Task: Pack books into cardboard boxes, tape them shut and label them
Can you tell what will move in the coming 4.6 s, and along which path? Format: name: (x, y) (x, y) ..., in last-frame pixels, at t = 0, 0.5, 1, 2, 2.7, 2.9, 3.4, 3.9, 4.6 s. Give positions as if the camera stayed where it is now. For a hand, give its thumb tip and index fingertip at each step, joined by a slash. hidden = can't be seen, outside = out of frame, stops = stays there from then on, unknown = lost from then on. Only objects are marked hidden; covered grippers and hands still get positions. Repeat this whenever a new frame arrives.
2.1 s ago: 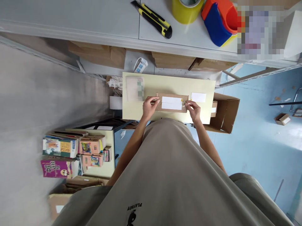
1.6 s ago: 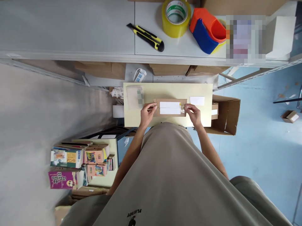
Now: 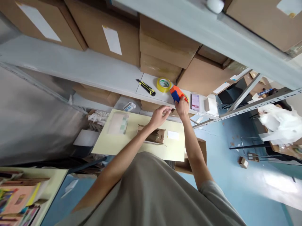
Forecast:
blue and orange tape dispenser: (178, 95) (152, 124) (136, 136) (133, 146) (142, 133) stops
left hand: (170, 111)/(172, 110) (145, 133)/(145, 133) (124, 132)/(130, 133) (125, 139)/(127, 141) (136, 133)/(135, 134) (137, 134)/(136, 134) (139, 133)/(139, 134) (143, 144)/(143, 129) (147, 139)/(146, 133)
right hand: (175, 101)/(178, 98) (146, 130)/(151, 130) (129, 144)/(139, 141) (128, 148)/(141, 147) (135, 134)/(149, 136) (137, 134)/(150, 135) (136, 133)/(149, 136) (136, 134)/(148, 136) (137, 133)/(149, 134)

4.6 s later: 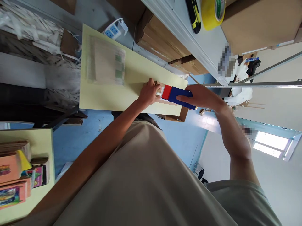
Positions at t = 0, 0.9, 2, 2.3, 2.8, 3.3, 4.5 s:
small cardboard box with white labels: (161, 93) (162, 98) (160, 98) (161, 98) (164, 97) (165, 95) (176, 96)
blue and orange tape dispenser: (179, 97) (174, 99) (184, 106) (187, 106) (176, 104) (177, 103) (214, 58)
left hand: (162, 98)/(160, 91) (155, 96)/(153, 88) (154, 88)/(152, 94) (155, 87)/(154, 96) (161, 87)/(156, 95) (161, 86)/(154, 89) (176, 79)/(172, 70)
right hand: (173, 98)/(182, 98) (172, 102)/(178, 102) (189, 107)/(190, 109) (191, 107)/(192, 109) (182, 106)/(182, 105) (182, 105)/(182, 106) (197, 79)/(199, 68)

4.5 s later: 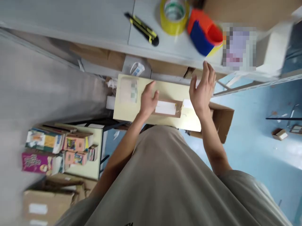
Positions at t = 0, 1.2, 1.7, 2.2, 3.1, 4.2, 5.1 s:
small cardboard box with white labels: (167, 107) (162, 97) (160, 98) (158, 98) (159, 103) stops
plastic-wrapped book: (128, 90) (128, 90) (128, 90) (128, 90) (128, 90) (128, 92) (101, 93)
left hand: (159, 90)/(157, 83) (146, 110)/(147, 105) unknown
right hand: (181, 84)/(186, 71) (175, 112)/(176, 107) (173, 112)/(174, 111) (178, 106)/(174, 103) (177, 106)/(178, 110) (136, 93)/(139, 94) (104, 98)/(114, 96)

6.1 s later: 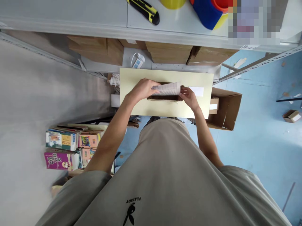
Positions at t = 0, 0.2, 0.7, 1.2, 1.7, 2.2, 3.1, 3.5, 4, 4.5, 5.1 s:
blue and orange tape dispenser: (211, 11) (211, 11) (211, 11) (211, 11) (211, 11) (211, 11) (211, 11) (211, 11) (211, 11) (211, 11) outside
plastic-wrapped book: (167, 89) (167, 92) (168, 96) (164, 92) stops
left hand: (158, 92)/(160, 88) (159, 95)/(161, 92) (161, 98)/(163, 97) (150, 97)/(154, 94) (154, 98)/(154, 93) (155, 97)/(149, 85) (151, 96)/(150, 88) (151, 97)/(151, 95) (149, 93)/(151, 93) (149, 92)/(151, 92) (196, 10)/(204, 6)
right hand: (177, 93)/(180, 89) (177, 95)/(178, 89) (176, 96)/(174, 91) (184, 95)/(183, 91) (176, 95)/(175, 91) (174, 97)/(175, 91) (175, 94)/(177, 84) (174, 94)/(175, 94) (176, 90)/(176, 93) (176, 93)/(175, 93) (200, 14)/outside

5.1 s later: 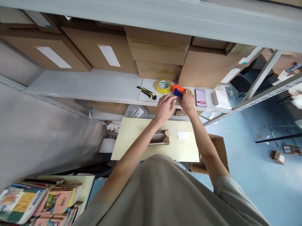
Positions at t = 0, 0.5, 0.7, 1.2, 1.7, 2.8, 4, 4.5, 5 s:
blue and orange tape dispenser: (180, 92) (180, 102) (163, 124) (148, 137) (142, 149) (140, 146) (143, 138) stops
left hand: (174, 100)/(178, 98) (155, 125)/(157, 123) (157, 138)/(157, 137) (147, 148)/(147, 146) (130, 150)/(136, 144) (139, 140)/(138, 144) (149, 138)/(147, 141) (150, 144)/(149, 136) (150, 137)/(148, 135)
right hand: (178, 97)/(181, 92) (175, 108)/(175, 106) (163, 130)/(164, 128) (148, 142)/(150, 142) (140, 156)/(150, 152) (136, 148)/(150, 148) (139, 141)/(149, 135) (140, 141)/(150, 134) (141, 140)/(152, 134)

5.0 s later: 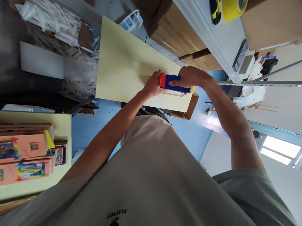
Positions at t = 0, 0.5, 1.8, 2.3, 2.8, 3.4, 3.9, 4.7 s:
blue and orange tape dispenser: (176, 83) (176, 82) (180, 87) (178, 85) (177, 83) (180, 90) (178, 90) (189, 94)
right hand: (165, 85)/(178, 81) (167, 83)/(180, 84) (171, 89)/(182, 88) (172, 86)/(184, 85) (168, 84)/(180, 83) (174, 92)/(180, 89) (175, 92)/(176, 87) (185, 95)/(188, 95)

